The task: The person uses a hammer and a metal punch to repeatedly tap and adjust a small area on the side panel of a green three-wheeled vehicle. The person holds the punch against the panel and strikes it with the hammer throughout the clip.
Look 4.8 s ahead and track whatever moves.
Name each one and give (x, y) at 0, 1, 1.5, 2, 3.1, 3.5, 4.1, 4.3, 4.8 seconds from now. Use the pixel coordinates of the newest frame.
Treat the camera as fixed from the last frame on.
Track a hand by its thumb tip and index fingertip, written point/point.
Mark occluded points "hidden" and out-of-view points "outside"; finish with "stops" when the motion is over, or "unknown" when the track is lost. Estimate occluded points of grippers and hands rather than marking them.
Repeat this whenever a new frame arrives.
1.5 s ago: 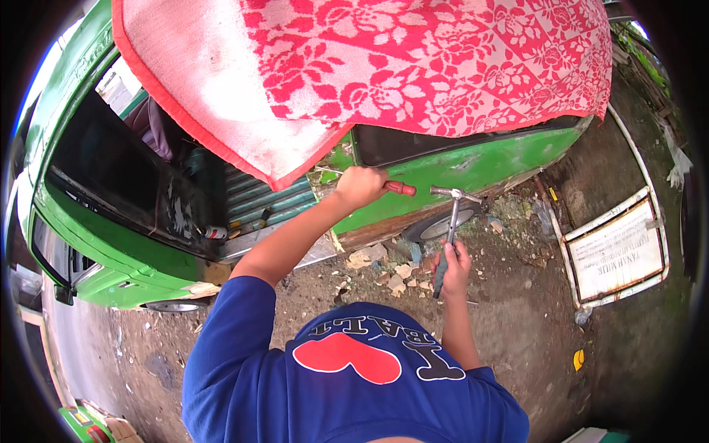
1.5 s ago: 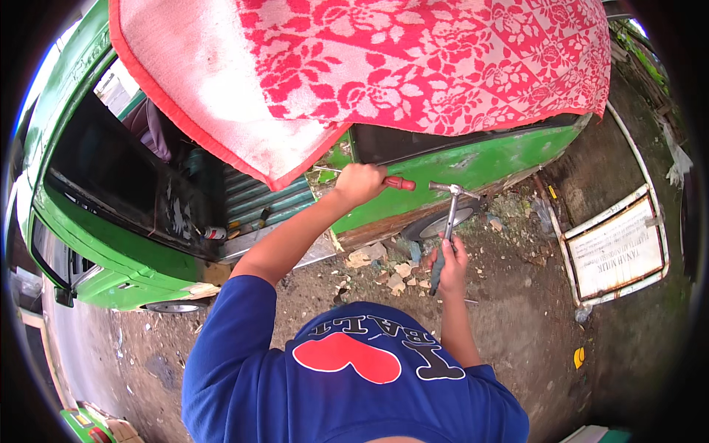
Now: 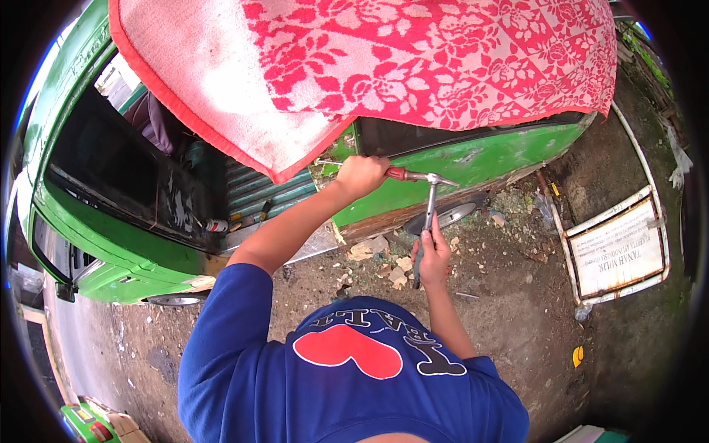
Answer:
hammer with grey grip: (429, 221) (458, 222) (445, 223) (441, 227) (429, 229) (430, 231) (429, 231) (429, 230) (443, 228)
red-handled metal punch: (379, 171) (381, 163) (381, 172) (357, 190) (327, 187) (318, 185) (316, 198) (321, 198) (367, 180)
left hand: (384, 173)/(378, 170) (385, 165)/(380, 163) (387, 174)/(381, 171) (370, 184)/(357, 189) (338, 172)/(329, 164) (314, 163)/(320, 168) (318, 180)/(315, 179) (327, 181)/(326, 184) (383, 174)/(368, 181)
right hand: (429, 234)/(437, 214) (452, 232)/(461, 214) (440, 235)/(447, 217) (437, 237)/(445, 218) (427, 240)/(434, 220) (428, 243)/(434, 221) (427, 243)/(434, 221) (427, 242)/(433, 221) (439, 240)/(446, 220)

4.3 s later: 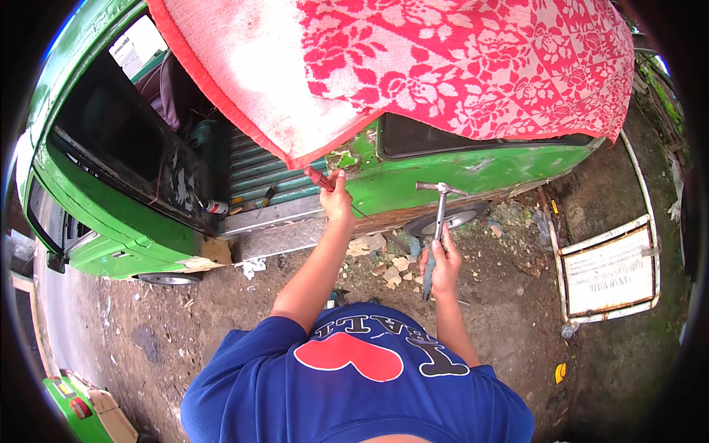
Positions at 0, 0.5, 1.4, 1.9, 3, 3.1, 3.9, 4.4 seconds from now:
hammer with grey grip: (439, 230) (451, 230) (496, 202) (448, 186) (490, 185) (490, 184) (490, 209) (462, 205)
red-handled metal punch: (332, 188) (384, 175) (386, 146) (386, 152) (380, 159) (380, 159) (383, 155) (374, 156)
left hand: (340, 171)/(339, 174) (401, 171)/(385, 176) (395, 148)/(388, 148) (395, 150)/(390, 150) (396, 151)/(382, 162) (395, 152)/(381, 162) (393, 152)/(389, 150) (386, 147)/(376, 155)
right hand: (435, 242)/(443, 222) (447, 241)/(455, 223) (482, 223)/(496, 197) (450, 208)/(456, 182) (482, 208)/(494, 178) (479, 210)/(490, 181) (466, 227)/(479, 200) (457, 229)/(467, 203)

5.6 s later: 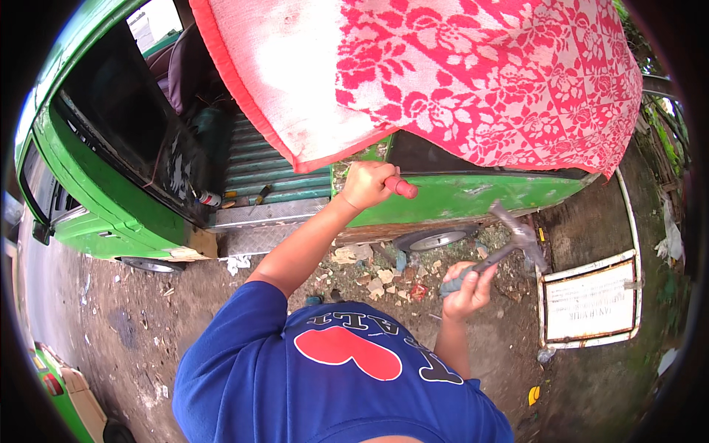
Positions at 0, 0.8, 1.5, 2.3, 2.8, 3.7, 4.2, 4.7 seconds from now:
hammer with grey grip: (495, 257) (494, 255) (503, 261) (495, 246) (488, 237) (456, 223) (479, 230) (474, 236)
red-handled metal punch: (387, 181) (389, 175) (388, 174) (386, 181) (390, 184) (381, 167) (388, 188) (381, 205)
left hand: (402, 174)/(387, 181) (399, 172)/(391, 173) (398, 174)/(394, 172) (399, 174)/(388, 179) (403, 178)/(392, 181) (390, 167)/(387, 166) (398, 186)/(393, 185) (393, 194)/(379, 198)
right hand: (461, 264)/(479, 241) (460, 264)/(481, 242) (461, 264)/(484, 243) (470, 265)/(490, 240) (470, 258)/(486, 235) (453, 248)/(466, 224) (467, 247)/(482, 224) (465, 254)/(478, 232)

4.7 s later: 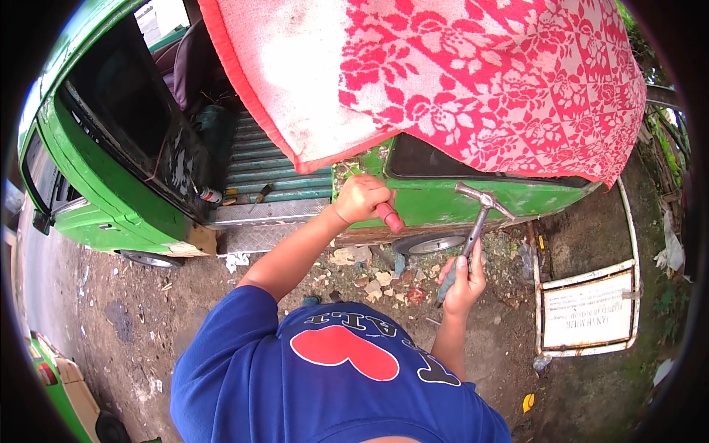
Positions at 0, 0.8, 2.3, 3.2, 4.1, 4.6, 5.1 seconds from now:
hammer with grey grip: (472, 240) (456, 246) (436, 256) (435, 258) (428, 251) (430, 262) (436, 263)
red-handled metal punch: (380, 207) (365, 205) (360, 203) (369, 175) (354, 202) (331, 221) (344, 229)
left hand: (392, 196)/(378, 199) (380, 189)/(365, 197) (377, 201)/(356, 200) (386, 170)/(367, 176) (367, 198)/(352, 198) (352, 210)/(341, 210) (362, 214)/(365, 207)
right hand: (462, 258)/(476, 237) (449, 263)/(459, 241) (426, 271)/(441, 250) (421, 283)/(436, 261) (406, 279)/(425, 252) (412, 283)/(426, 265) (430, 285)/(432, 260)

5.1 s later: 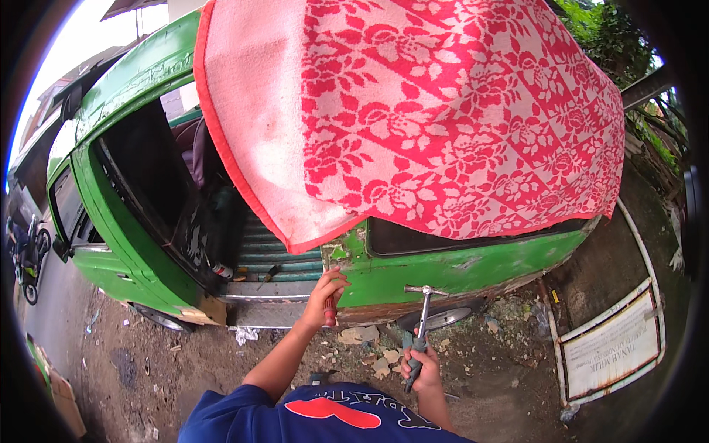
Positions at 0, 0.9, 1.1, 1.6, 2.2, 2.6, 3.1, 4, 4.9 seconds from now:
hammer with grey grip: (421, 332) (408, 334) (407, 330) (407, 315) (403, 312) (345, 297) (412, 317) (404, 321) (399, 333)
red-handled metal punch: (330, 302) (317, 297) (313, 295) (311, 292) (318, 265) (327, 255) (334, 290) (336, 280) (342, 282)
left hand: (346, 289)/(348, 283) (335, 288)/(338, 280) (332, 285)/(335, 279) (330, 279)/(333, 272) (336, 256)/(328, 257) (340, 250)/(331, 255) (351, 283)/(337, 283) (351, 270)/(334, 273) (353, 272)/(337, 275)
right hand: (414, 352)/(418, 330) (401, 356)/(404, 336) (399, 350)/(402, 331) (400, 335)/(401, 317) (393, 331)/(399, 312) (361, 326)/(362, 299) (397, 339)/(401, 319) (392, 343)/(401, 322) (388, 354)/(401, 329)

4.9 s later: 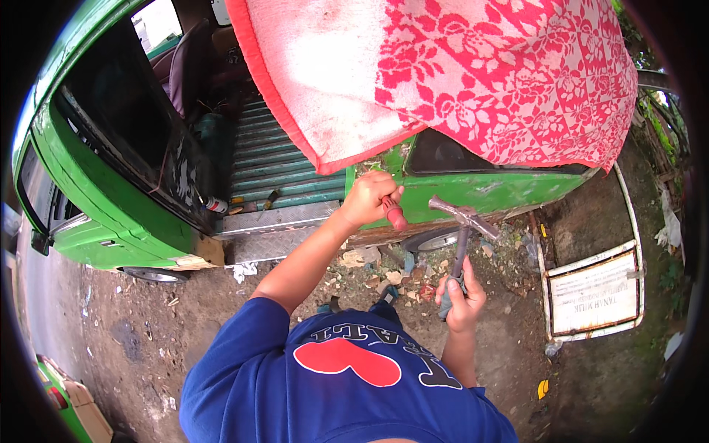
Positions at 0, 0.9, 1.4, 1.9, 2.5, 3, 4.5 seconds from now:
hammer with grey grip: (460, 259) (466, 247) (471, 242) (468, 247) (469, 247) (472, 243) (486, 247)
red-handled metal punch: (389, 205) (392, 178) (399, 213) (400, 208) (404, 202) (407, 197) (414, 185)
left hand: (401, 193)/(383, 197) (403, 168)/(387, 175) (412, 204)/(398, 208) (415, 199)/(400, 203) (420, 194)/(404, 196) (421, 189)/(407, 193) (428, 175)/(411, 183)
right hand: (450, 283)/(462, 255) (451, 269)/(463, 240) (464, 266)/(475, 240) (462, 271)/(472, 243) (462, 270)/(472, 244) (466, 266)/(475, 241) (480, 268)/(489, 243)

